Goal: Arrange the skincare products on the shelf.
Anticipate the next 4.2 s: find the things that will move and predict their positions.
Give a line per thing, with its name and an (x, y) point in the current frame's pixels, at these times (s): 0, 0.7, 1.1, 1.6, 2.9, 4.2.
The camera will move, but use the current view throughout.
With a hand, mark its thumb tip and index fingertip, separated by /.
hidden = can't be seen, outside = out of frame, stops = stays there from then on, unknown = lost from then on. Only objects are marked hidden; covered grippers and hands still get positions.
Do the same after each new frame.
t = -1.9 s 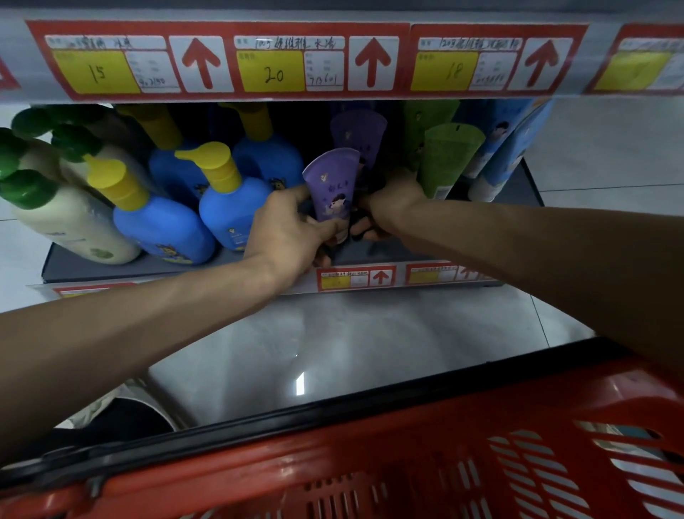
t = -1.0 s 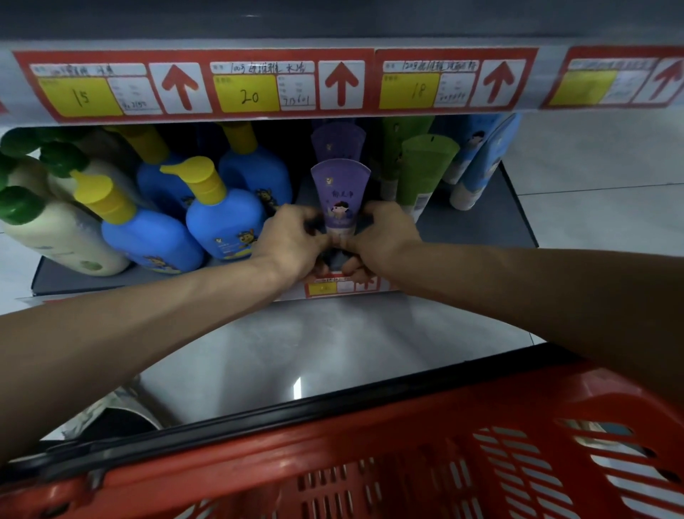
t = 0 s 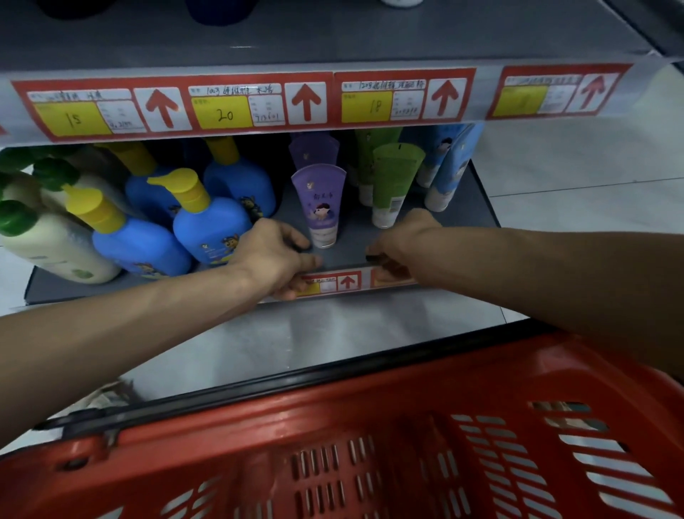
left hand: (322, 259)/(308, 247) (319, 266)/(315, 259) (315, 255)/(315, 255) (315, 253)/(315, 254) (308, 264)/(306, 268) (304, 266)/(299, 270)
right hand: (369, 248)/(381, 244) (370, 208)/(398, 202) (362, 207)/(395, 197) (381, 219)/(392, 212) (423, 255)/(438, 246) (428, 203)/(448, 191)

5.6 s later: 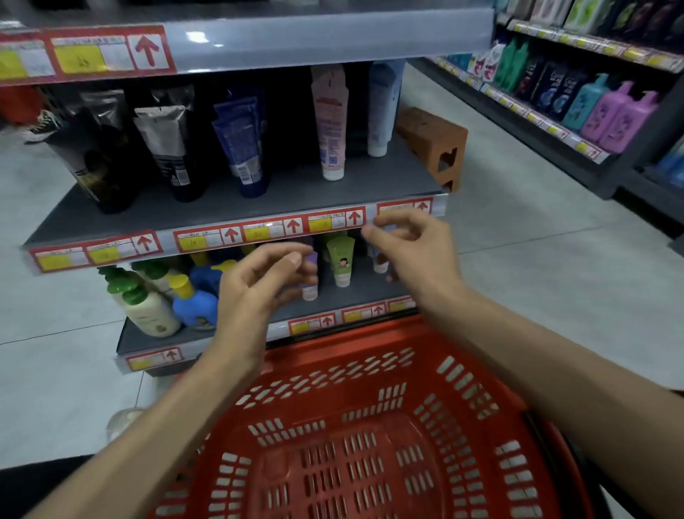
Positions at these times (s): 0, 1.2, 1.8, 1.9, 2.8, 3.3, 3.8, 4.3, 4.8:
light blue Nivea tube: (382, 109) (382, 109) (382, 109) (382, 109) (382, 109) (382, 109) (382, 104) (394, 104) (394, 102)
left hand: (296, 258)/(309, 253) (285, 360)/(297, 391) (239, 312)/(259, 327) (234, 308)/(252, 326) (281, 199)/(294, 229) (386, 147)/(384, 146) (391, 159)/(400, 150) (385, 144)/(376, 126) (388, 145)/(384, 138)
right hand: (363, 228)/(373, 224) (375, 367)/(375, 360) (360, 324)/(361, 319) (351, 321)/(353, 313) (340, 189)/(347, 184) (396, 156)/(398, 146) (367, 137)/(385, 131) (372, 144)/(383, 139) (385, 140)/(393, 139)

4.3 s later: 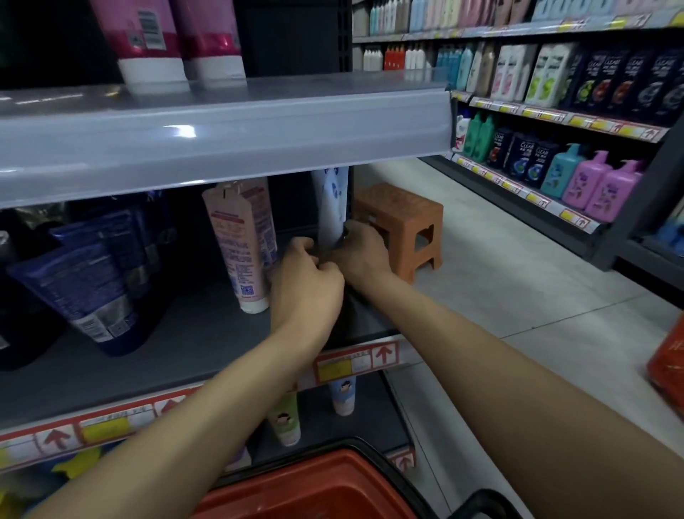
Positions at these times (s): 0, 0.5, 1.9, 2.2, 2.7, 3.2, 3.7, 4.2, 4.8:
light blue Nivea tube: (332, 208) (331, 206) (316, 213) stops
pink Nivea tube: (237, 248) (237, 248) (237, 246) (252, 242) (288, 239) stops
pink Nivea tube: (262, 219) (262, 219) (262, 219) (262, 219) (269, 221) (240, 222) (244, 226) (258, 220) (258, 224)
left hand: (322, 264)/(311, 236) (332, 258)/(330, 244) (182, 287)/(194, 265) (209, 280)/(217, 252) (269, 272)/(259, 255) (263, 263)/(241, 267) (257, 282)/(234, 258) (277, 270)/(248, 252) (271, 281)/(249, 256)
right hand: (311, 256)/(330, 244) (332, 246)/(343, 242) (219, 300)/(259, 282) (239, 297)/(267, 284) (272, 298)/(299, 282) (276, 294)/(309, 275) stops

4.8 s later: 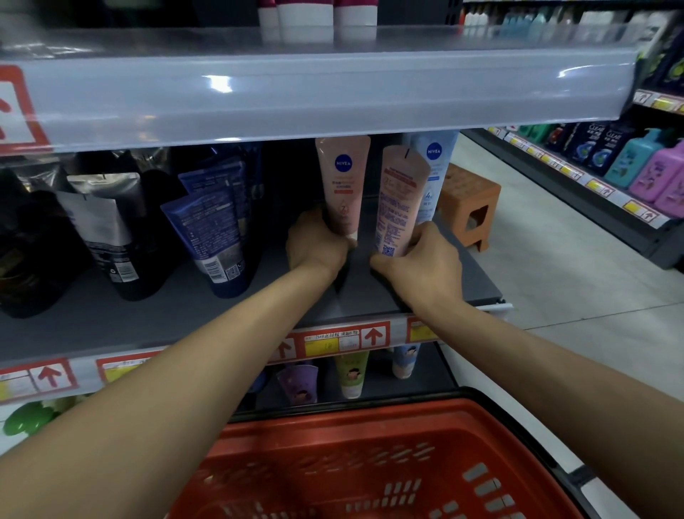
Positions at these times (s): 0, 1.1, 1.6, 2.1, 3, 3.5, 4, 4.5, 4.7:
pink Nivea tube: (400, 203) (379, 207) (365, 205) (361, 201) stops
dark blue Nivea Men tube: (210, 242) (210, 242) (210, 242) (210, 242) (210, 242) (210, 242) (212, 238) (214, 226) (211, 221)
left hand: (356, 243)/(334, 218) (386, 247)/(373, 229) (371, 253)/(356, 230) (362, 251)/(350, 225) (339, 256)/(317, 227) (201, 276)/(192, 273) (222, 274)/(197, 237) (227, 279)/(201, 252) (197, 286)/(201, 261)
right hand: (373, 257)/(403, 242) (364, 262)/(377, 255) (351, 267)/(375, 261) (356, 257)/(378, 252) (337, 271)/(389, 258) (275, 287)/(310, 273) (265, 267)/(267, 235) (231, 267)/(251, 233) (188, 270)/(238, 244)

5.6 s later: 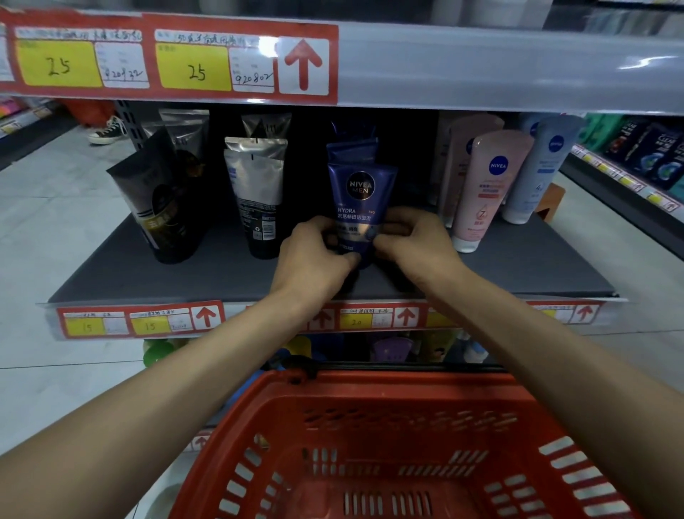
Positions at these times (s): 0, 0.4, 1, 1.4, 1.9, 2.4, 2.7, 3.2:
dark blue Nivea Men tube: (359, 208) (359, 208) (359, 203) (405, 202) (412, 201) (413, 202) stops
dark blue Nivea Men tube: (353, 151) (353, 151) (353, 151) (352, 179) (352, 177) (351, 178) (355, 180) (358, 199)
left hand: (359, 251)/(347, 224) (354, 256)/(341, 225) (326, 222)/(328, 204) (350, 219)/(334, 200) (367, 214)/(344, 199) (368, 235)/(347, 222) (364, 238)/(343, 217) (391, 245)/(349, 227)
right hand: (374, 245)/(368, 222) (390, 252)/(374, 227) (345, 250)/(359, 223) (382, 242)/(397, 221) (392, 238)/(412, 221) (395, 240)/(411, 222) (398, 240)/(415, 222) (400, 241)/(417, 224)

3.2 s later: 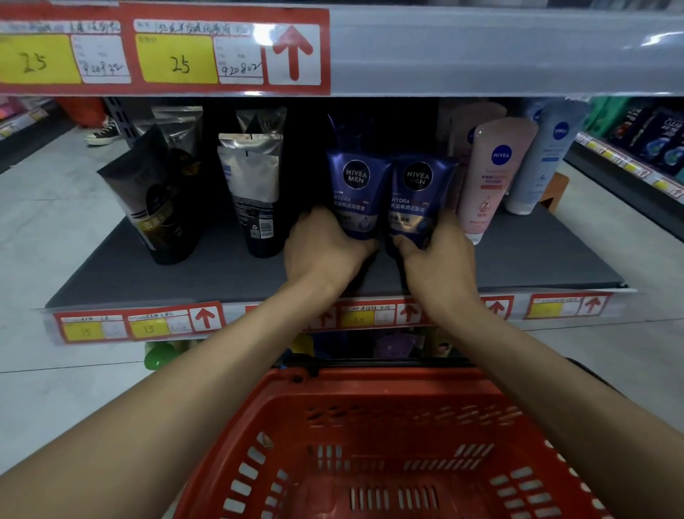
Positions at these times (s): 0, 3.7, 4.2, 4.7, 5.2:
dark blue Nivea Men tube: (417, 199) (347, 217) (347, 217) (347, 217) (355, 219)
dark blue Nivea Men tube: (357, 194) (288, 229) stops
dark blue Nivea Men tube: (351, 131) (366, 144) (369, 134) stops
left hand: (392, 240)/(348, 223) (452, 265)/(427, 227) (433, 270)/(412, 239) (310, 256)/(284, 228) (322, 267)/(287, 263)
right hand: (401, 236)/(418, 218) (363, 203)/(366, 193) (369, 206)/(370, 200) (384, 262)/(388, 214) (340, 264)/(355, 243)

